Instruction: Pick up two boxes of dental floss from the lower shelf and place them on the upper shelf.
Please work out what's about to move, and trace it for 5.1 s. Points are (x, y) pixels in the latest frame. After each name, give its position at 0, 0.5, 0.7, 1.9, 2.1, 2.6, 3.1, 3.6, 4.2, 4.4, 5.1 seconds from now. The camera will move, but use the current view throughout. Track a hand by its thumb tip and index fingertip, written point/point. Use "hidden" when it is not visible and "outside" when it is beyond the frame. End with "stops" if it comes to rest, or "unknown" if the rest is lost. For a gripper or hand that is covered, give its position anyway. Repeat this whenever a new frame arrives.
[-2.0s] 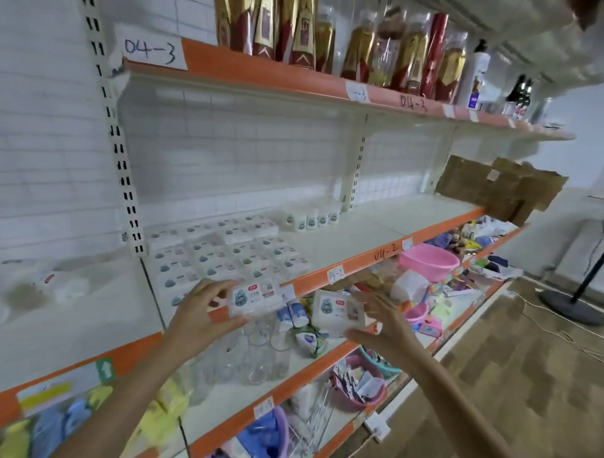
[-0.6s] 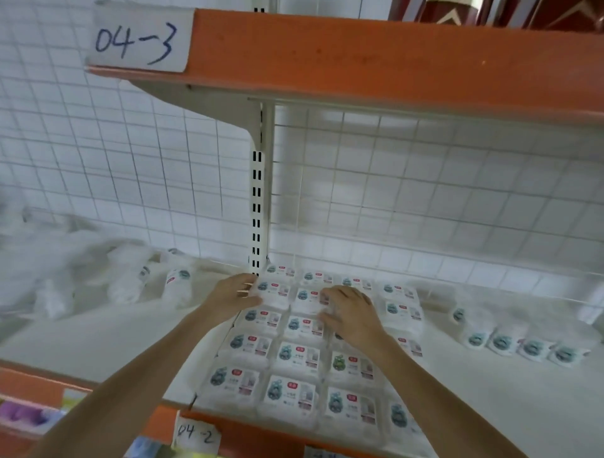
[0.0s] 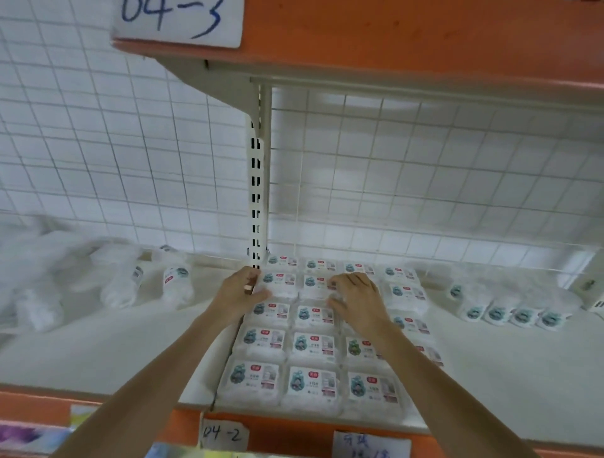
clear dental floss box: hidden hidden hidden hidden hidden hidden hidden (6, 271) (6, 272) outside outside
left hand: (269, 293)/(261, 276) (265, 302)/(262, 278) (263, 378)/(261, 352) unknown
right hand: (329, 296)/(330, 279) (360, 319)/(362, 292) (420, 395)/(419, 364) outside outside outside outside outside/(14, 257) (1, 288)/(16, 256) outside/(11, 260) (10, 247)/(13, 241)

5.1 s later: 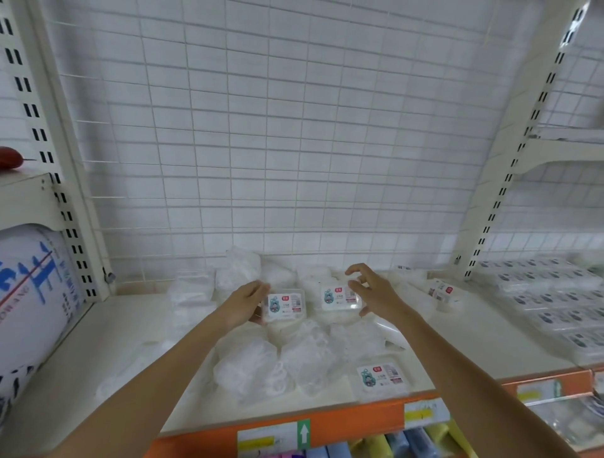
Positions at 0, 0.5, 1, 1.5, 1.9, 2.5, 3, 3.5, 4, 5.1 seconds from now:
clear dental floss box: (284, 305) (292, 306) (289, 301) (360, 327) outside outside outside outside outside (591, 292)
clear dental floss box: (339, 296) (337, 296) (340, 291) (466, 359) outside outside outside outside outside outside
left hand: (267, 284)/(272, 297) (290, 324)/(286, 301) (283, 317)/(280, 285) (342, 349)/(345, 303) outside/(556, 448) outside outside outside outside/(580, 278) (590, 298)/(568, 284)
right hand: (351, 282)/(346, 277) (346, 317)/(344, 278) (348, 307)/(352, 270) (477, 391)/(487, 335) outside unknown

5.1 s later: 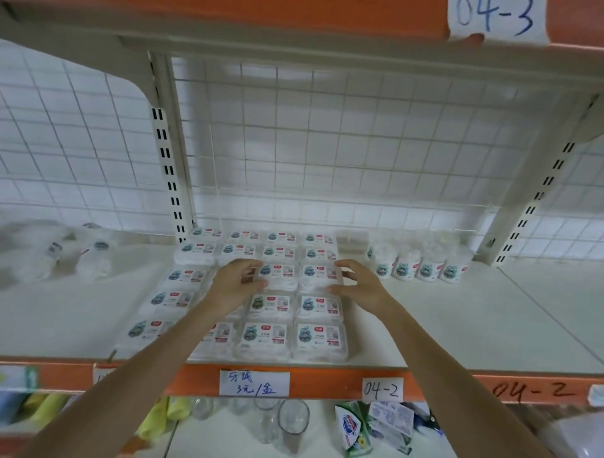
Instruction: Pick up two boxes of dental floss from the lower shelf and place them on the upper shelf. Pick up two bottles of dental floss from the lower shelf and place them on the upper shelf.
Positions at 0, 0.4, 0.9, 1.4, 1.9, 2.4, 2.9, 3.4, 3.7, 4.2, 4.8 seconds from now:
left hand: (267, 282)/(262, 262) (269, 281)/(263, 260) (249, 314)/(247, 289) outside unknown
right hand: (326, 290)/(332, 266) (325, 289)/(330, 266) (350, 315)/(353, 283) outside outside unknown

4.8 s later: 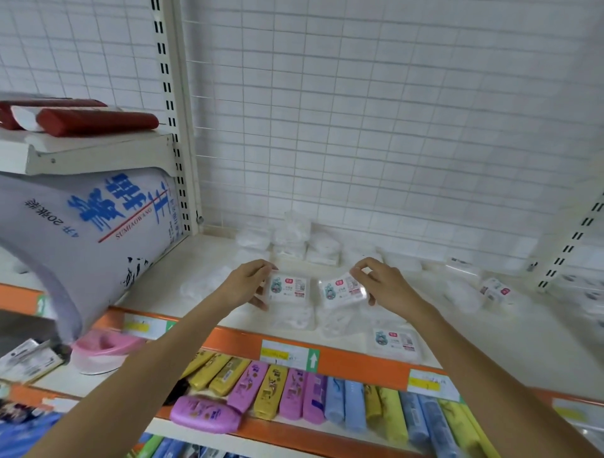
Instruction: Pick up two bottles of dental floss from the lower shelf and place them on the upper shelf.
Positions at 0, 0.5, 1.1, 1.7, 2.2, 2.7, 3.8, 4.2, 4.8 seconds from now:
clear dental floss box: (288, 288) (288, 288) (288, 288) (501, 396) outside outside outside outside outside
clear dental floss box: (342, 290) (343, 287) (349, 292) outside hidden outside outside outside outside
left hand: (268, 267)/(277, 275) (277, 305)/(277, 269) (275, 306)/(276, 268) (477, 416)/(490, 360) outside outside outside outside outside
right hand: (352, 271)/(352, 276) (353, 307)/(350, 268) (359, 306)/(357, 269) outside unknown

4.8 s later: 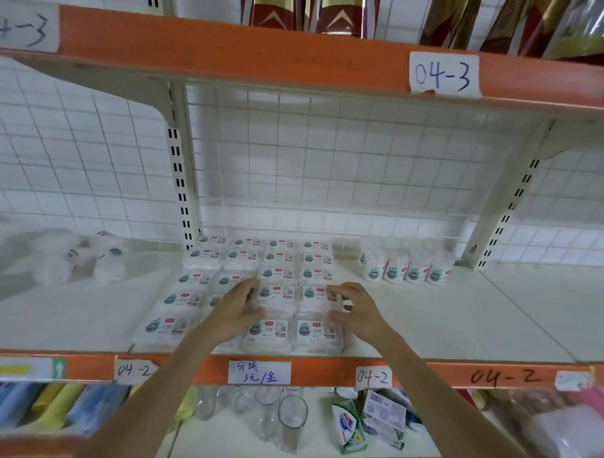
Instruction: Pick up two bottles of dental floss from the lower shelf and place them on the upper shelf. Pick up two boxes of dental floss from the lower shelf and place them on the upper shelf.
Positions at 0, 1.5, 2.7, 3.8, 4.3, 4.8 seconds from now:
small dental floss bottle: (117, 262) (117, 262) (117, 262) (79, 270) stops
right hand: (329, 315)/(326, 287) outside outside (23, 269)/(53, 251) (15, 280)/(50, 243) (40, 266)/(31, 248)

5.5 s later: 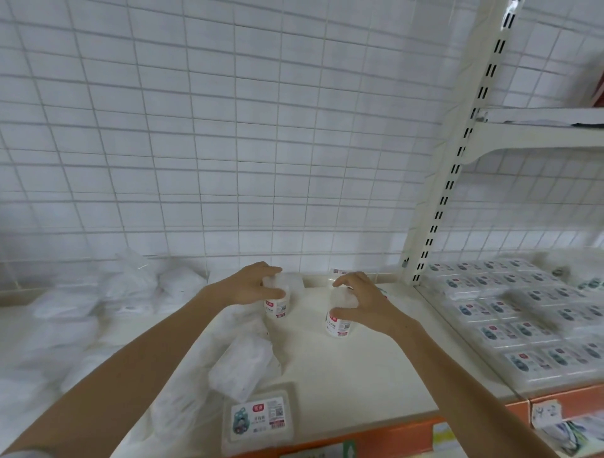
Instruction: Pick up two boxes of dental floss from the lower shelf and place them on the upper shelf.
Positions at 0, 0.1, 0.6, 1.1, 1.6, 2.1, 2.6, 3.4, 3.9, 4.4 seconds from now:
small dental floss bottle: (276, 298) (276, 298) (293, 291) (409, 329) outside outside outside outside outside outside
small dental floss bottle: (341, 313) (341, 313) (378, 311) (535, 374) outside outside outside outside outside outside
left hand: (283, 292)/(282, 268) (286, 290)/(281, 271) (305, 263)/(288, 274) (422, 306)/(414, 303) outside outside outside outside outside outside
right hand: (331, 312)/(330, 286) (330, 311)/(332, 288) (380, 289)/(373, 286) (565, 361)/(539, 343) outside outside outside outside outside outside

